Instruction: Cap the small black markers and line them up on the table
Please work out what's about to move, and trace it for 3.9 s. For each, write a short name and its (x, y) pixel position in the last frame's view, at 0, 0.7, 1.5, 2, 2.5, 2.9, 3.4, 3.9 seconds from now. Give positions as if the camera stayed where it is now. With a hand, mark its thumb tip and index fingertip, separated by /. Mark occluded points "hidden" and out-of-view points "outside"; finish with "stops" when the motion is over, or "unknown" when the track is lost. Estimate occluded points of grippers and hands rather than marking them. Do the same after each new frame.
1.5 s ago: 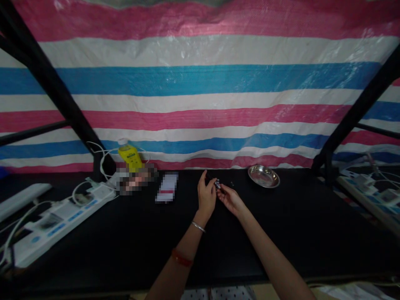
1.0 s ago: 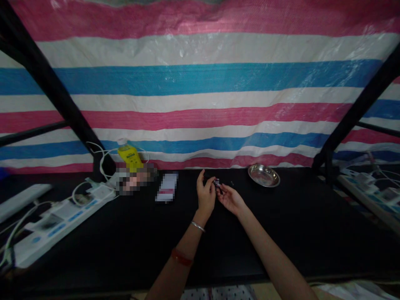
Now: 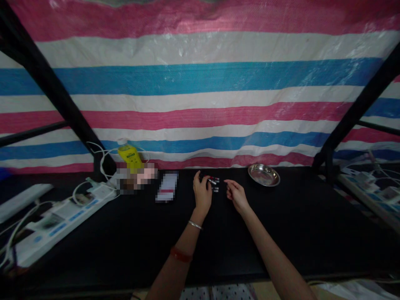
left hand: (208, 182)/(210, 177) (211, 187)/(211, 182) (211, 187)/(212, 184) (209, 184)/(204, 176) (209, 182)/(208, 178) (211, 180)/(212, 174) (217, 183)/(217, 174) (210, 183)/(213, 173)
right hand: (227, 181)/(225, 181) (227, 187)/(223, 185) (226, 188)/(223, 186) (217, 190)/(218, 180) (217, 188)/(218, 181) (224, 182)/(223, 179) (222, 183)/(222, 182) (221, 184)/(218, 185)

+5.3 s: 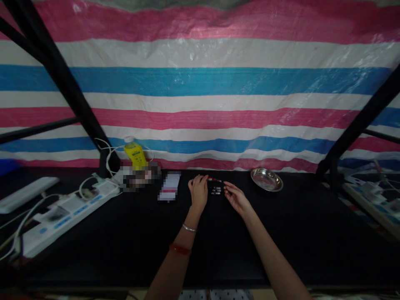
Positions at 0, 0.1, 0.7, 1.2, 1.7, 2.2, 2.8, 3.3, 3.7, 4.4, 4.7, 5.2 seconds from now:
small black marker: (208, 181) (208, 182) (211, 186) (214, 186) hidden hidden (215, 186) stops
red marker cap: hidden hidden (219, 180) (219, 180) (219, 180) (219, 180) (219, 180) (222, 182) (224, 184) (224, 187) stops
left hand: (205, 181)/(209, 176) (204, 181)/(207, 173) (207, 185)/(213, 181) (208, 187)/(215, 182) (228, 194)/(230, 190) (226, 197)/(227, 197) (215, 188)/(212, 180) (214, 184)/(215, 177) (216, 183)/(215, 175) (215, 186)/(220, 181) (213, 186)/(218, 180) (215, 187)/(221, 183)
right hand: (226, 187)/(225, 183) (228, 187)/(228, 182) (236, 182)/(233, 184) (231, 186)/(231, 188) (231, 186)/(228, 187) (235, 189)/(233, 185) (229, 184)/(227, 182) (218, 178)/(217, 178) (225, 183)/(224, 184) (226, 183)/(223, 188) (225, 184)/(221, 185) (223, 184)/(223, 190)

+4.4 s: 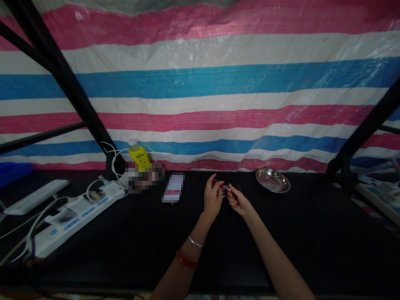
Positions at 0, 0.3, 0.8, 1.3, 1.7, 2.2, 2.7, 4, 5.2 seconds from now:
red marker: (223, 186) (221, 185) (220, 186) (220, 186) (223, 185) (221, 186) (213, 183) stops
red marker cap: (228, 189) (227, 188) (227, 190) (226, 189) (228, 189) (230, 186) hidden hidden (242, 198)
left hand: (219, 188)/(224, 182) (216, 187)/(222, 182) (218, 188)/(225, 185) (218, 188)/(223, 181) (221, 189)/(225, 179) (218, 187)/(221, 182) (209, 186)/(210, 179) (222, 191)/(218, 181) (222, 193)/(222, 181)
right hand: (230, 185)/(227, 190) (229, 186)/(225, 186) (227, 186)/(227, 192) (226, 188)/(225, 187) (229, 184)/(226, 190) (231, 183)/(236, 195) (250, 186)/(246, 184) (232, 189)/(231, 188) (203, 219)/(197, 202)

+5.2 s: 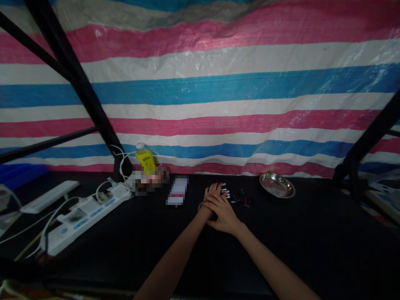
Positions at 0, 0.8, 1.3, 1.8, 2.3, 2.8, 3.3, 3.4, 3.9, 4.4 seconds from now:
left hand: (226, 197)/(226, 184) (228, 197)/(222, 183) (228, 196)/(223, 181) (207, 181)/(209, 182) stops
right hand: (207, 222)/(201, 205) (242, 189)/(238, 185) (248, 189)/(244, 186) (256, 189)/(251, 187) stops

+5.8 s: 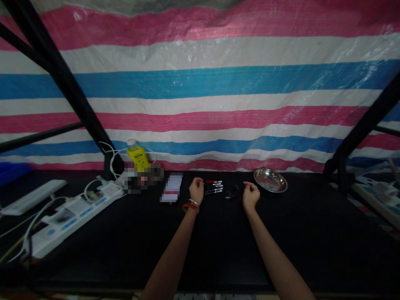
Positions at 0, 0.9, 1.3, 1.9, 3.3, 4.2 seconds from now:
black marker cap: (227, 197) (229, 198) (228, 198) (226, 191) (236, 190) (235, 191)
left hand: (201, 181)/(203, 181) (228, 201)/(228, 199) (227, 199)/(228, 199) (224, 190)/(226, 190) (230, 195)/(235, 193) (230, 195)/(234, 194)
right hand: (249, 185)/(244, 183) (233, 197)/(233, 195) (232, 199)/(232, 197) (225, 203)/(226, 201) (241, 190)/(241, 189) (236, 189)/(237, 190)

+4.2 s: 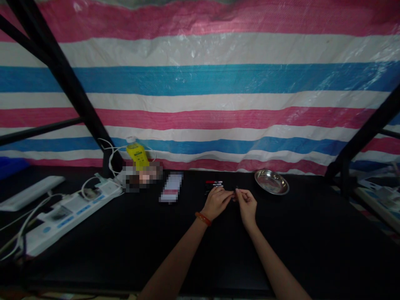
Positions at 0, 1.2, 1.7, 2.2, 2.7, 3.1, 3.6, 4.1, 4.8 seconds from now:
black marker cap: (236, 192) (232, 191) (232, 189) (230, 188) (231, 188) (229, 190) (225, 190) (226, 190) (228, 190)
left hand: (231, 196)/(234, 195) (215, 197)/(214, 193) (220, 198)/(222, 194) (220, 197)/(221, 192) (220, 198)/(221, 193) (220, 198)/(221, 192) (219, 197)/(220, 191) (219, 197)/(220, 192) (216, 198)/(218, 196)
right hand: (237, 190)/(237, 191) (234, 188)/(237, 187) (232, 188)/(235, 186) (231, 187)/(236, 187) (234, 186)/(238, 186) (231, 188)/(234, 188) (222, 195)/(223, 195) (226, 192)/(230, 189) (232, 187)/(232, 188)

